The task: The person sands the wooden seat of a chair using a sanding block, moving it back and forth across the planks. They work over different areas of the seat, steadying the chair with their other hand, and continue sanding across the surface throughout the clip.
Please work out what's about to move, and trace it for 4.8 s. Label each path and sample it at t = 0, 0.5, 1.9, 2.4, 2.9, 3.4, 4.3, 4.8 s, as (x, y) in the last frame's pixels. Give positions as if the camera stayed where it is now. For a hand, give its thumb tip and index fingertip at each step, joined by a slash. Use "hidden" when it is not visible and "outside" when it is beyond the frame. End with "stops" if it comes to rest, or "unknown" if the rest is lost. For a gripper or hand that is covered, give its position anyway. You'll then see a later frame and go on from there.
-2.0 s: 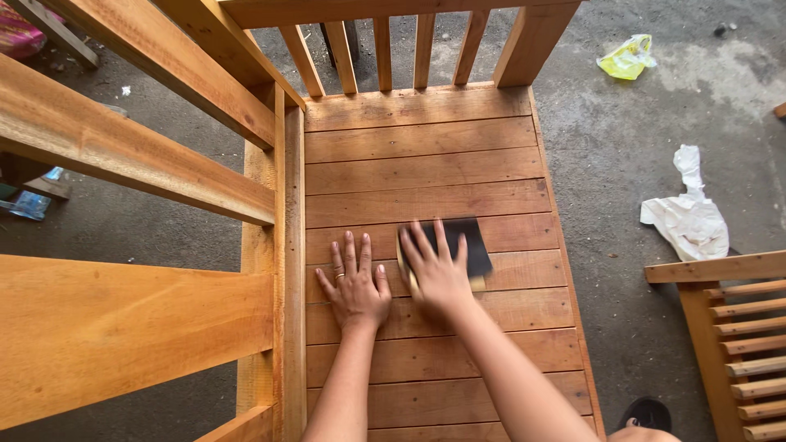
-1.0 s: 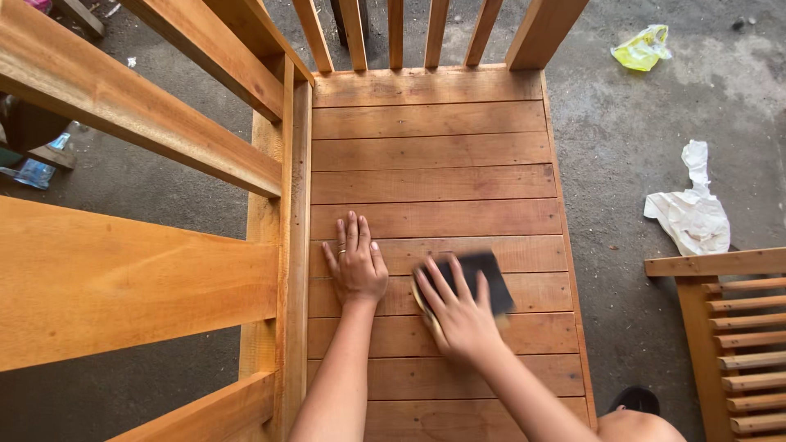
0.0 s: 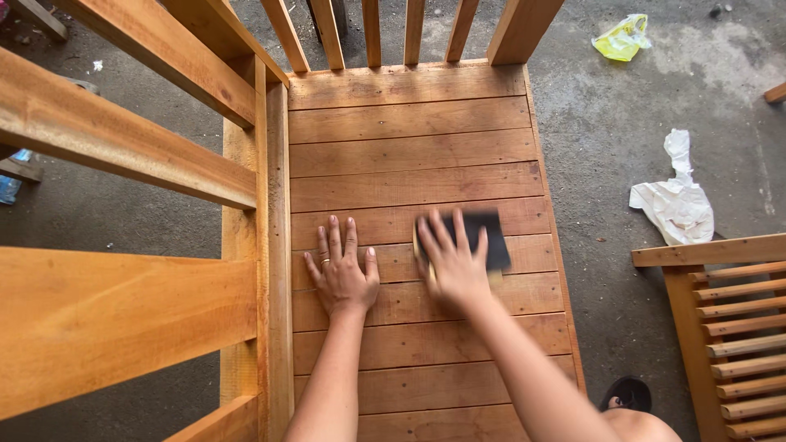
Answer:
black sandpaper on yellow sanding block: (463, 246) (497, 321) (423, 199) (592, 112) (376, 201) (522, 125) (372, 109) (350, 129)
left hand: (370, 252)/(349, 219) (367, 248)/(346, 216) (372, 241)/(351, 207) (385, 228)/(363, 196) (340, 235)/(321, 204) (352, 238)/(332, 206) (338, 198)/(312, 160) (337, 193)/(307, 158)
right hand: (418, 260)/(422, 221) (453, 337)/(455, 294) (387, 231)/(380, 189) (572, 119)/(599, 100) (363, 253)/(332, 216) (490, 135)/(492, 100) (330, 121)/(331, 93) (336, 156)/(315, 130)

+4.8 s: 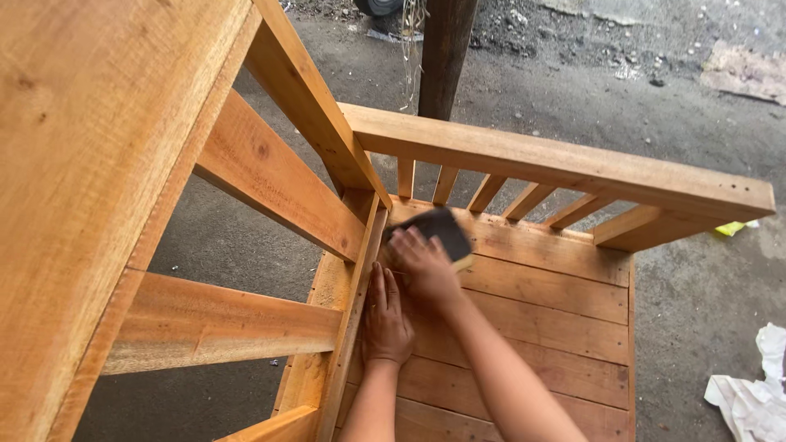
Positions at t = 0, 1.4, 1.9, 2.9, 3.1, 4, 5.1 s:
black sandpaper on yellow sanding block: (429, 241) (479, 241) (434, 246) (432, 234) (461, 274) (493, 287) (520, 316)
left hand: (399, 306)/(382, 265) (395, 308)/(392, 267) (395, 304)/(384, 265) (403, 307)/(394, 270) (404, 307)/(394, 269) (400, 305)/(391, 267) (422, 297)/(400, 259)
right hand: (407, 261)/(396, 232) (462, 273)/(454, 240) (414, 274)/(411, 235) (395, 261)/(399, 222) (425, 292)/(425, 256) (461, 306)/(461, 270) (478, 323)/(488, 291)

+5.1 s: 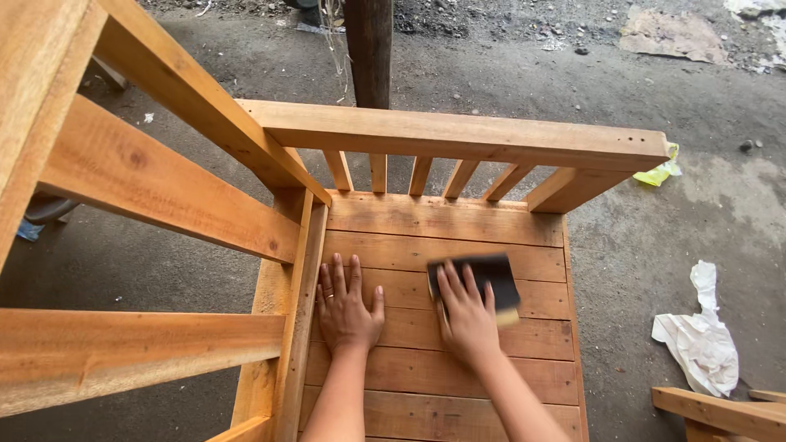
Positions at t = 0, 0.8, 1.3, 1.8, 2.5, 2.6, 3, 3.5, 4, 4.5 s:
black sandpaper on yellow sanding block: (474, 290) (456, 267) (443, 248) (469, 233) (512, 278) (524, 337) (526, 253) (550, 249) stops
left hand: (379, 286)/(353, 252) (377, 285)/(351, 251) (375, 285)/(349, 252) (370, 285)/(346, 252) (426, 292)/(407, 254) stops
right hand: (436, 303)/(442, 270) (417, 290)/(427, 253) (406, 267)/(416, 233) (429, 246)/(442, 214) (469, 293)/(485, 257) (478, 346)/(496, 306) (482, 259)/(502, 227) (506, 248)/(527, 218) (506, 253)/(528, 224) (510, 252)/(534, 223)

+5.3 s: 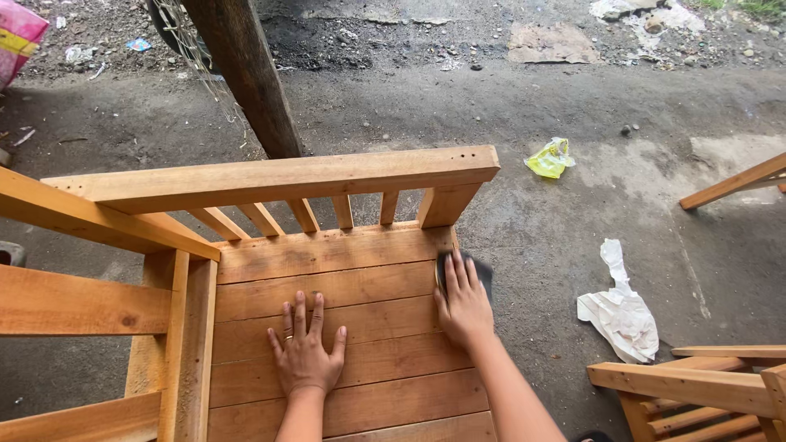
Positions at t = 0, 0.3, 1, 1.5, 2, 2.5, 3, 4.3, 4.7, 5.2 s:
black sandpaper on yellow sanding block: (464, 277) (468, 308) (447, 365) (447, 328) (441, 256) (466, 316) (484, 334) (434, 274) (419, 367) (390, 297)
left hand: (343, 329)/(319, 294) (342, 328)/(318, 293) (341, 327)/(317, 288) (348, 323)/(324, 287) (352, 324)/(328, 288) (349, 324)/(325, 289) (350, 323)/(327, 288) (351, 323)/(327, 288) (340, 320)/(326, 286) (340, 306)/(319, 274)
right hand: (436, 288)/(452, 255) (440, 323)/(457, 287) (403, 381)/(420, 338) (412, 350)/(418, 308) (405, 271)/(415, 236) (430, 333)/(440, 295) (447, 349)/(460, 308) (395, 288)/(405, 252) (380, 400)/(383, 352) (382, 300)/(375, 289)

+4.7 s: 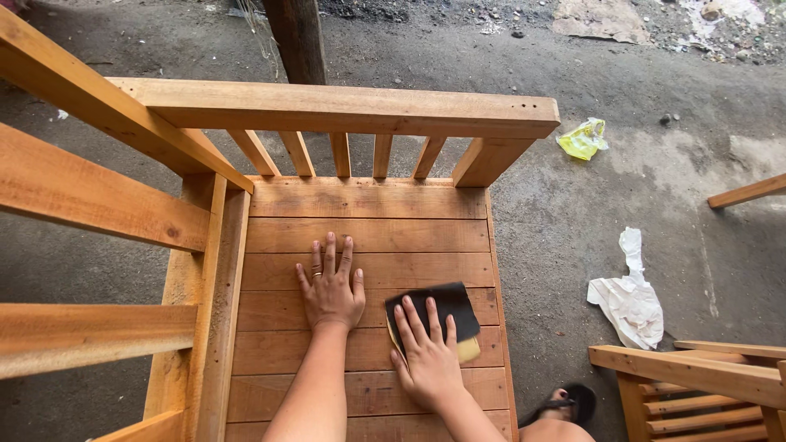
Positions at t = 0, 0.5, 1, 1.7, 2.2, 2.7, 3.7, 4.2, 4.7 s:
black sandpaper on yellow sanding block: (434, 323) (411, 254) (393, 270) (295, 273) (295, 218) (289, 199) (292, 223) (292, 244) (292, 193)
left hand: (360, 270)/(348, 236) (360, 258)/(341, 224) (392, 293)/(368, 247) (304, 299)/(281, 253) (308, 237)/(290, 197) (295, 213)/(277, 178) (294, 246)/(270, 204) (295, 261)/(275, 224) (298, 208)/(268, 173)
right hand: (393, 349)/(400, 304) (404, 255)/(396, 245) (406, 265)/(389, 260) (377, 297)/(384, 256) (378, 304)/(384, 261) stops

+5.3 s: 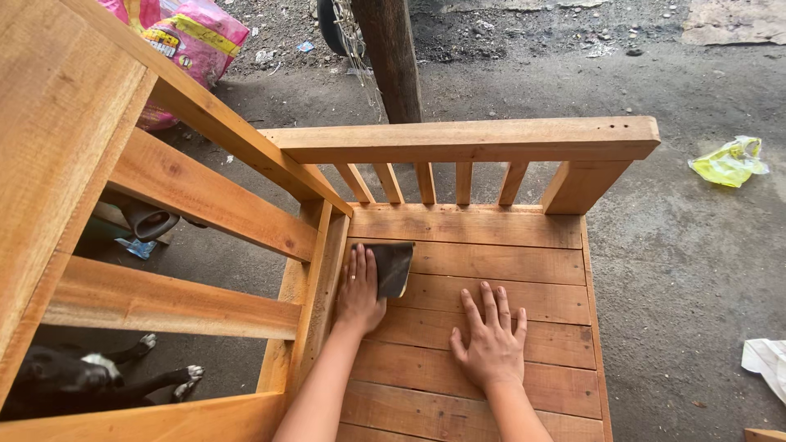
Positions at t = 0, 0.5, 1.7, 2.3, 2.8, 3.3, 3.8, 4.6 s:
black sandpaper on yellow sanding block: (384, 269) (384, 235) (405, 229) (467, 267) (433, 245) (430, 245) (427, 241) (391, 244)
left hand: (379, 289)/(365, 249) (388, 251)/(366, 218) (399, 240)/(389, 207) (445, 265)/(461, 238) (424, 267)/(426, 230) (417, 269)/(418, 229) (417, 263)/(416, 223) (378, 264)/(385, 225)

